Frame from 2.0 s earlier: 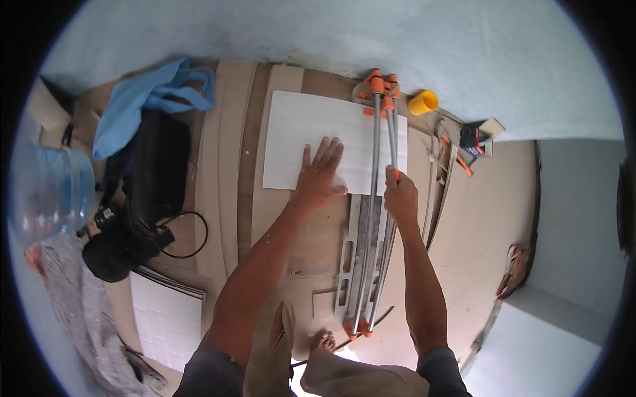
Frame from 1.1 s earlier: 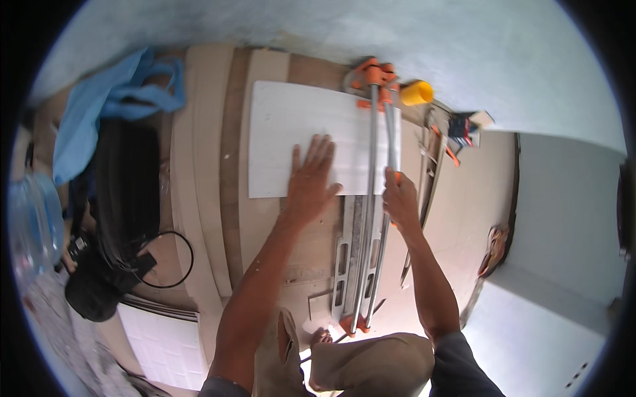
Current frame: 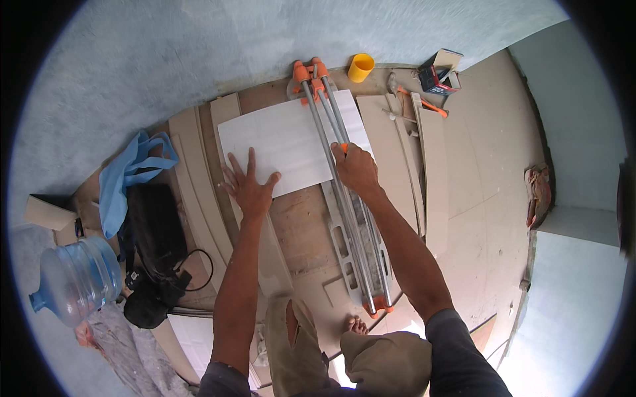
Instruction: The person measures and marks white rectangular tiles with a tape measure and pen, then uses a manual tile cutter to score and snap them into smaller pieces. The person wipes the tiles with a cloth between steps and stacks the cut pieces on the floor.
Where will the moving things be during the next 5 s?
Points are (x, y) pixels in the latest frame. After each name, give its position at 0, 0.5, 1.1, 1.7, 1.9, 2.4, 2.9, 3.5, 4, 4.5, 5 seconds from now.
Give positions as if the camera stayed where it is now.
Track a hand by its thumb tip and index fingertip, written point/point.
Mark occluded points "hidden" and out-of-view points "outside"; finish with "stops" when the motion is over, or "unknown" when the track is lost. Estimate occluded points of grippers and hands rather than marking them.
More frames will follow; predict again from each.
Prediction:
large white tile piece: (278, 147) (278, 147) (278, 147) (272, 151) (273, 151) (272, 150) (264, 160) (222, 199) (224, 204) (223, 206) (211, 244)
narrow white tile strip: hidden hidden hidden (352, 134) (350, 134) (361, 132) (419, 180) (412, 216) (414, 208) (424, 198) (403, 240)
tile cutter's orange sliding carriage with lever handle: (326, 102) (326, 104) (359, 221) (367, 258) stops
left hand: (279, 176)/(251, 151) (277, 175)/(250, 150) (272, 172)/(245, 154) (270, 186)/(276, 187) (271, 185)/(277, 185) (269, 178)/(269, 176) (255, 190)/(254, 186) (210, 232)/(207, 224) (214, 229)/(218, 221) (215, 224)/(224, 214) (208, 263)/(219, 251)
right hand: (333, 144)/(345, 156) (332, 145)/(343, 156) (375, 280)/(380, 282) (395, 201)/(382, 198) (365, 159)/(359, 160) (382, 151)/(382, 151) (437, 212)/(435, 213) (432, 244)/(431, 244) (432, 240)/(429, 236) (441, 235)/(439, 231) (365, 274)/(364, 261)

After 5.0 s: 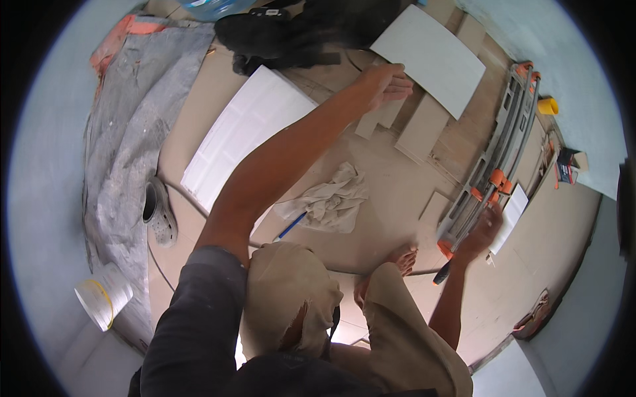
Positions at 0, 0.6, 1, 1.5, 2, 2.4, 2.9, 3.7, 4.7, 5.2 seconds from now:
crumpled beige cloth: (330, 201) (356, 220) (258, 164) (220, 126) (260, 148) (284, 181) (228, 132) (221, 147) (229, 145) (269, 174)
left hand: (403, 66)/(403, 75) (240, 179)/(243, 171) (251, 191)/(249, 183) (236, 135)/(225, 117) (279, 173)/(273, 149) (262, 193)/(264, 176) (211, 224)/(205, 212) (212, 222)/(207, 212) (214, 221)/(206, 212) (219, 239)/(211, 231)
right hand: (483, 213)/(492, 203) (365, 218)/(361, 204) (264, 179)/(253, 143) (287, 175)/(284, 156) (291, 171)/(287, 157) (273, 188)/(262, 161) (227, 146)/(210, 131) (218, 164)/(206, 149) (232, 155)/(213, 150) (275, 196)/(254, 188)

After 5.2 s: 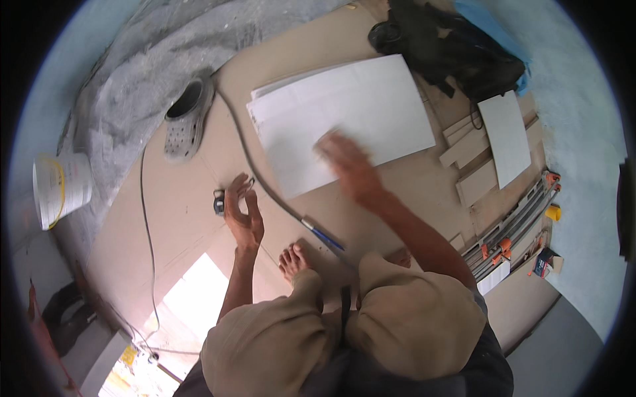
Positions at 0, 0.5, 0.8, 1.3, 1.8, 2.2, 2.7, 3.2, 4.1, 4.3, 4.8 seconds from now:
crumpled beige cloth: (333, 149) (423, 86) (341, 92) (305, 95) (310, 123) (296, 112) (298, 153) (291, 85) (330, 183) (338, 181) (295, 143)
black tape measure with yellow tape: (221, 201) (221, 201) (221, 201) (221, 201) (221, 201) (221, 201) (221, 201) (221, 201) (230, 204) (228, 203) (215, 226)
left hand: (249, 189)/(242, 176) (226, 211)/(221, 199) (238, 197)/(232, 183) (251, 186)/(241, 173) (259, 185)/(252, 173) (243, 184)/(235, 169) (236, 209)/(210, 192) (233, 208)/(208, 192) (242, 202)/(227, 184) (240, 203)/(228, 189) (205, 204)/(219, 201)
right hand: (335, 173)/(319, 155) (425, 92)/(423, 78) (341, 104)/(328, 86) (306, 97)/(300, 80) (311, 152)/(306, 122) (304, 139)/(291, 115) (300, 152)/(298, 134) (303, 91)/(307, 83) (340, 179)/(342, 170) (349, 175)/(351, 167) (307, 138)/(308, 128)

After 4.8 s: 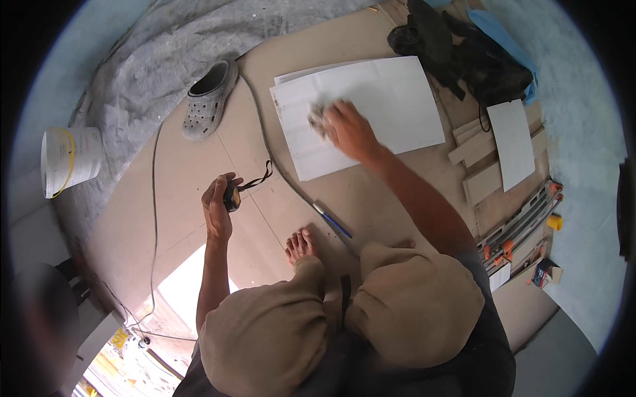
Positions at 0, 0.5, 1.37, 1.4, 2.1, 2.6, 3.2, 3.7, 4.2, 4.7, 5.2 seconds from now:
crumpled beige cloth: (322, 119) (318, 82) (387, 234) stops
black tape measure with yellow tape: (231, 196) (243, 194) (299, 197) (303, 197) (368, 203) (333, 190) (312, 185) (310, 183) (303, 184) stops
blue pen with white cap: (332, 220) (332, 220) (330, 216) (330, 215) (386, 192) (432, 168) (459, 140) (473, 157) (390, 162) (376, 164) (374, 165)
left hand: (222, 175)/(234, 175) (230, 168)/(248, 172) (301, 181)/(298, 186) (305, 182)/(302, 186) (358, 184)/(353, 167) (327, 190)/(317, 189) (303, 184)/(298, 194) (305, 184)/(295, 194) (305, 182)/(290, 192) (309, 179)/(291, 188) (312, 180)/(290, 186)
right hand: (328, 124)/(330, 114) (323, 92)/(325, 82) (336, 223)/(341, 216) (337, 223)/(342, 216) (364, 196)/(362, 200) (415, 168)/(412, 173) (446, 142)/(447, 148) (471, 138)/(460, 142) (372, 157)/(366, 161) (358, 166)/(360, 163) (356, 167)/(358, 164)

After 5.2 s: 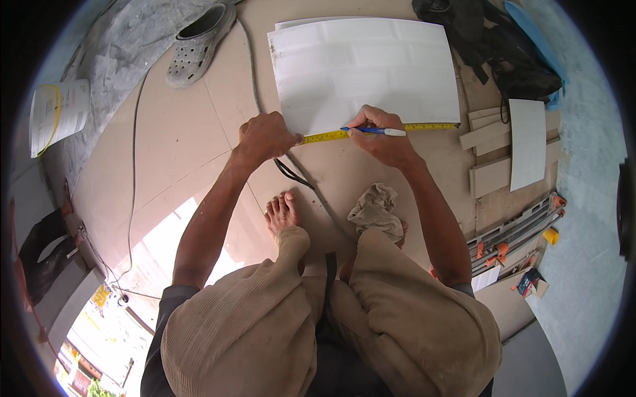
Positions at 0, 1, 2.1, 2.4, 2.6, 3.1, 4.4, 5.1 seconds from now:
black tape measure with yellow tape: (287, 141) (287, 141) (264, 40) (263, 41) (265, 40) (268, 38) (269, 40) (263, 65)
blue pen with white cap: (375, 130) (379, 128) (458, 128) (453, 113) (424, 51) (351, 6) (349, 9) (457, 77)
left hand: (301, 139)/(276, 144) (299, 139)/(277, 147) (277, 40)/(259, 52) (277, 40)/(257, 51) (277, 39)/(257, 44) (280, 39)/(263, 45) (281, 41)/(262, 45) (276, 62)/(271, 71)
right hand: (353, 130)/(356, 127) (357, 128)/(360, 126) (443, 111)/(443, 109) (435, 95)/(436, 94) (397, 40)/(398, 39) (331, 16)/(333, 17) (329, 17)/(332, 20) (442, 72)/(430, 81)

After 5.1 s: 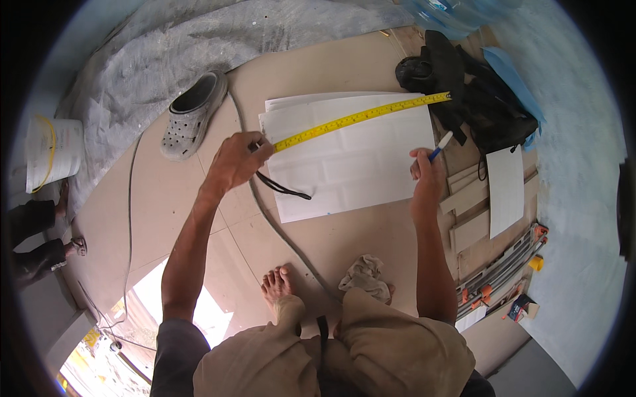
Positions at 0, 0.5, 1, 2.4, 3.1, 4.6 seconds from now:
black tape measure with yellow tape: (255, 150) (198, 240) (211, 250) stops
blue pen with white cap: (436, 152) (439, 200) (434, 174) (408, 216) (421, 282) hidden
white brick-pattern tile: (348, 156) (348, 156) (349, 150) (321, 167) (343, 176) (453, 241)
left hand: (267, 146)/(262, 153) (206, 228)/(198, 222) (234, 220)/(217, 205) (219, 163)/(232, 170) (323, 135)/(295, 170) (230, 176)/(223, 160)
right hand: (423, 149)/(411, 157) (433, 191)/(425, 191) (431, 173)/(437, 171) (398, 221)/(403, 223) (415, 274)/(413, 267) (469, 269)/(461, 260)

